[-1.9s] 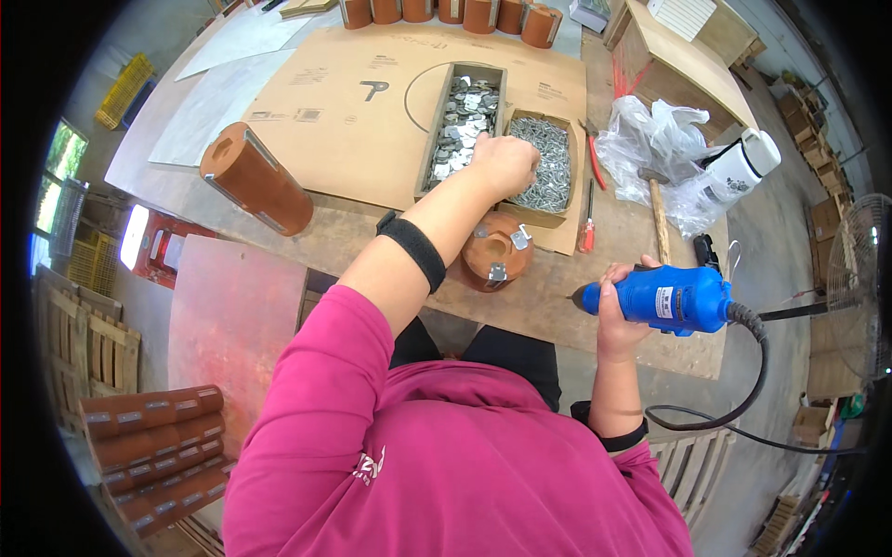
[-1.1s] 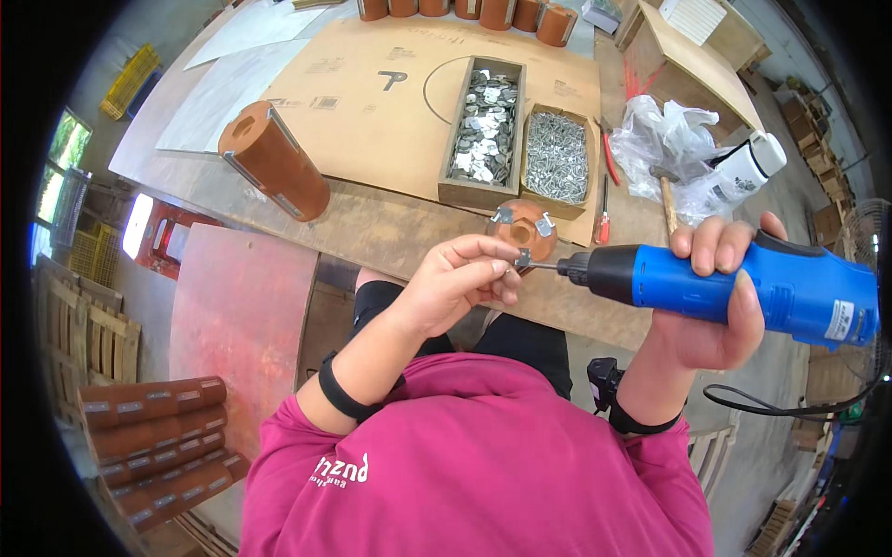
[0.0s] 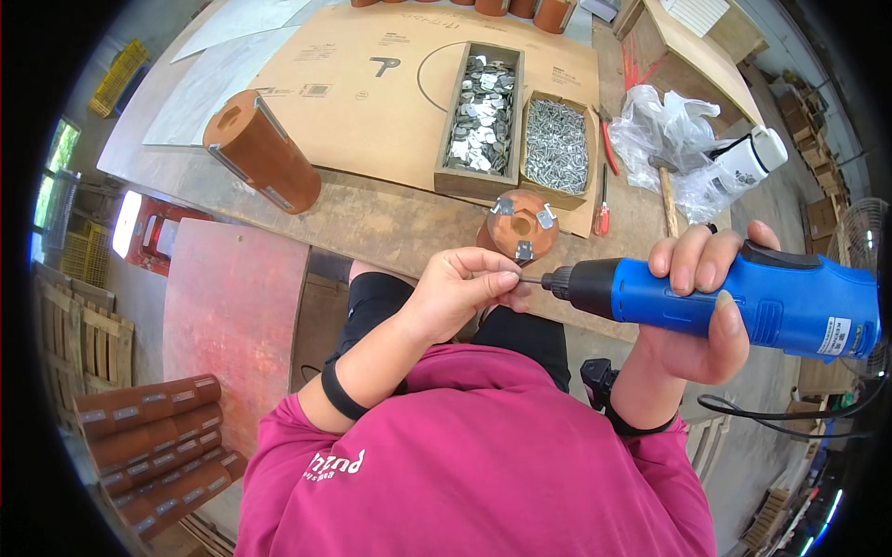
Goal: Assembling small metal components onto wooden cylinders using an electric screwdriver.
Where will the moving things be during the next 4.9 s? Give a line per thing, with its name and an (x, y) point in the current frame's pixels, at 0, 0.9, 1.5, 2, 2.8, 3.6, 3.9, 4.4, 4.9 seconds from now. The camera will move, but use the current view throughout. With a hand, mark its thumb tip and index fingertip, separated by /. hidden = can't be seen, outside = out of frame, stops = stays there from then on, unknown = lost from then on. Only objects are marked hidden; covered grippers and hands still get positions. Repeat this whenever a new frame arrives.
blue electric screwdriver: (725, 299) (725, 286) (723, 254) (698, 210) (654, 124) (706, 157) (730, 210) (695, 249) (756, 234)
small silver screw: (517, 278) (529, 285) (535, 254) hidden hidden hidden hidden hidden hidden
left hand: (507, 276)/(518, 273) (520, 285)/(529, 287) (525, 263)/(546, 239) (520, 272)/(535, 240) (531, 267)/(522, 237) (530, 264)/(518, 234) (530, 265)/(522, 236) (519, 271)/(495, 190) (518, 266)/(522, 232)
right hand: (733, 321)/(767, 206) (737, 305)/(768, 199) (723, 272)/(750, 164) (625, 215)/(674, 136) (567, 175)/(585, 142) (589, 185)/(627, 122) (700, 203)/(710, 156) (671, 240)/(672, 238) (706, 236)/(713, 201)

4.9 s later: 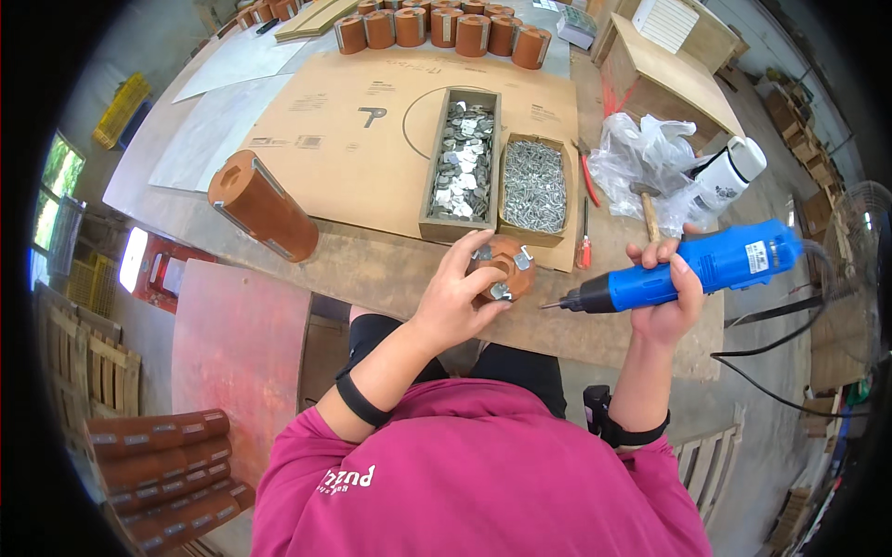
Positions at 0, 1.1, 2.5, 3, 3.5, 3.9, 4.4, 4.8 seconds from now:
blue electric screwdriver: (683, 273) (537, 218) (628, 266) (617, 222) stops
red-handled manual screwdriver: (584, 245) (584, 245) (584, 245) (579, 257) (515, 325) (510, 303) (500, 281) (522, 276)
brown wooden cylinder with metal rails: (502, 270) (505, 266) (500, 273) (505, 277) (518, 279) stops
left hand: (502, 305)/(503, 274) (506, 306)/(502, 279) (504, 306)/(479, 246) (505, 306)/(485, 253) (520, 312)/(512, 291) stops
right hand: (677, 263)/(684, 226) (544, 239)/(582, 179) (615, 255)/(635, 249) (575, 276)/(577, 247) (625, 265)/(625, 242) (622, 247)/(591, 267) (597, 256)/(578, 265) (615, 254)/(589, 261)

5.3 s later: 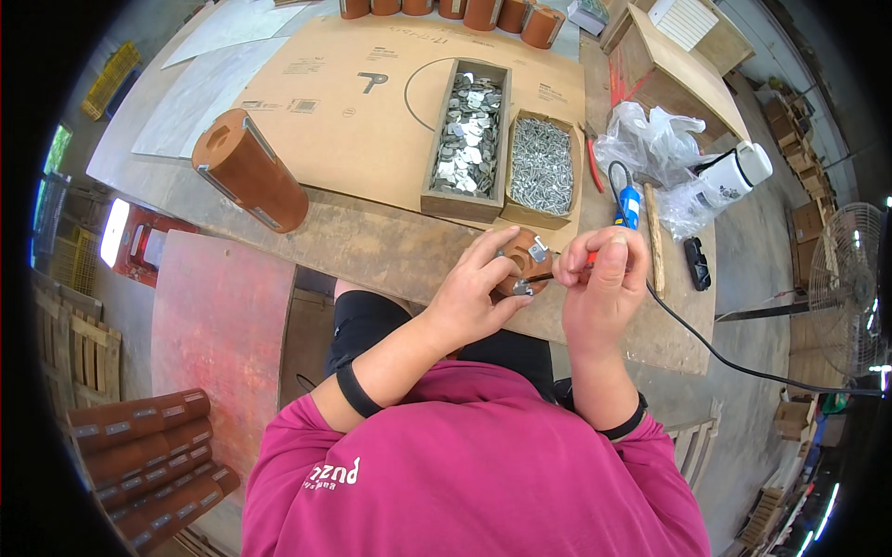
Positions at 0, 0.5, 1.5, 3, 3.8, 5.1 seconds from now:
red-handled manual screwdriver: (585, 263) (581, 267) (638, 232) (585, 261) stops
brown wooden cylinder with metal rails: (524, 262) (522, 262) (519, 263) (411, 41) (432, 7) (432, 7)
right hand: (613, 244)/(597, 241) (603, 242)/(589, 235) (674, 225)/(649, 228) (540, 287)/(540, 284) (534, 302)/(538, 294) (540, 281)/(541, 280)

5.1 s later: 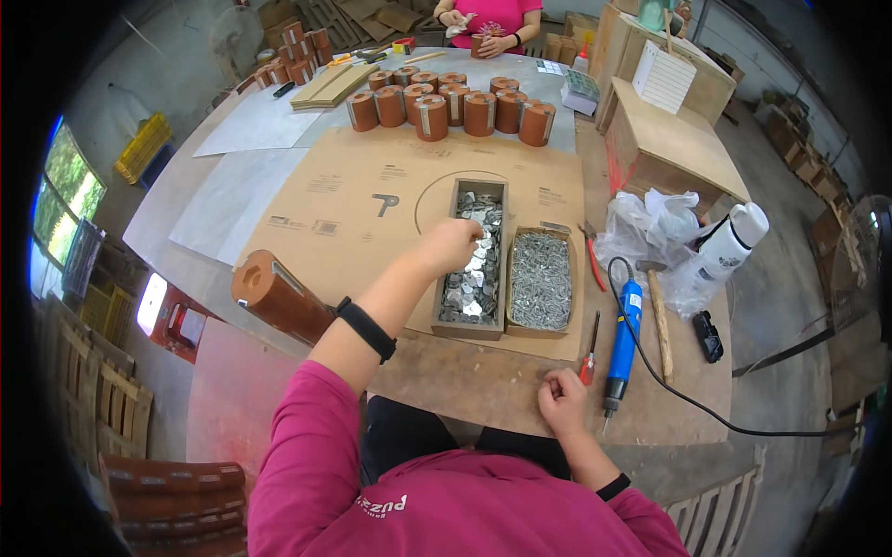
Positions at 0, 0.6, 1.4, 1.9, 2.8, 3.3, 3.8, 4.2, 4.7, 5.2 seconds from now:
brown wooden cylinder with metal rails: (272, 288) (272, 288) (272, 288) (255, 286) (415, 360) (488, 377) (502, 379) (508, 380) (509, 387) (509, 387)
left hand: (477, 247)/(475, 236) (482, 307)/(478, 293) (494, 297)/(493, 286) (304, 269)/(297, 251) (440, 387)/(357, 315) (501, 416)/(453, 348) (491, 408)/(482, 357) (505, 407)/(485, 363) (481, 382)/(460, 334) (460, 293)/(459, 283)
right hand: (549, 383)/(549, 383) (549, 383)/(549, 382) (550, 380)/(550, 379) (557, 380)/(556, 379) (555, 376)/(556, 376) (603, 365)/(606, 360) (614, 359)/(643, 336) (608, 348)/(646, 324) (622, 360)/(623, 345) (615, 353)/(618, 349)

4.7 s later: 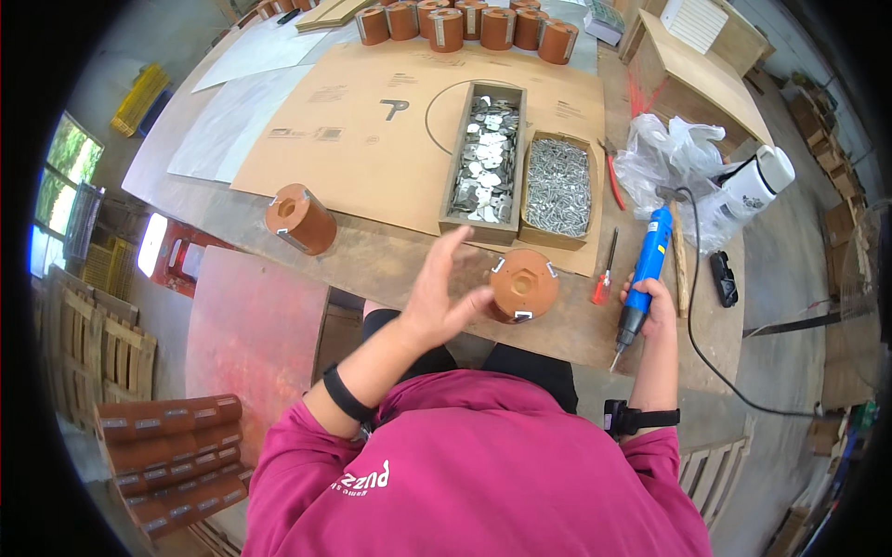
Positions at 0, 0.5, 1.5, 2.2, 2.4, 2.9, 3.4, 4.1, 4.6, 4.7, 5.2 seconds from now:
small flat metal plate: hidden hidden hidden hidden (520, 310) (489, 276) (526, 314) stops
left hand: (491, 286)/(470, 231) (471, 196)/(470, 186) (520, 270)/(539, 260) (526, 326)/(521, 306) (518, 322)/(522, 298) (485, 286)/(485, 275) (523, 321)/(526, 302) (521, 322)/(522, 299) (521, 324)/(520, 301) (521, 325)/(518, 300) (560, 215)/(563, 197)
right hand: (637, 285)/(639, 271) (631, 278)/(634, 274) (631, 276)/(633, 275) (631, 276)/(636, 274) (632, 277)/(637, 275) (619, 269)/(639, 259) stops

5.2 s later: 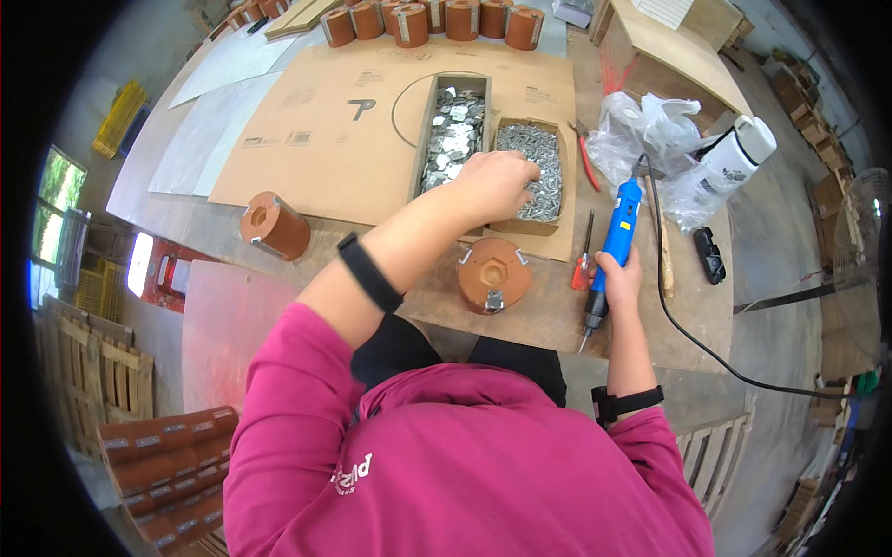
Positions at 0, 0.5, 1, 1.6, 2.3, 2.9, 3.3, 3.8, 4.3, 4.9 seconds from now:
blue electric screwdriver: (616, 244) (619, 244) (658, 239) (684, 294) (679, 282) (659, 239) (650, 212) (640, 209) (640, 200) (687, 244)
small silver screw: hidden hidden (531, 223) (475, 317) (497, 303) hidden hidden hidden hidden hidden
left hand: (531, 200)/(533, 181) (524, 199)/(519, 191) (514, 232)/(516, 225) (471, 325)/(474, 310) (493, 312)/(500, 294) (494, 309)/(500, 286) (512, 312)/(505, 266) (518, 306)/(501, 281) (518, 309)/(500, 283) (513, 310)/(499, 276)
right hand: (599, 252)/(616, 243) (601, 249)/(615, 240) (632, 250)/(649, 227) (720, 295)/(720, 198) (614, 282)/(678, 169) (545, 244)/(601, 163) (518, 243)/(568, 166) (521, 238)/(566, 165) (529, 231)/(574, 161) (642, 236)/(670, 178)

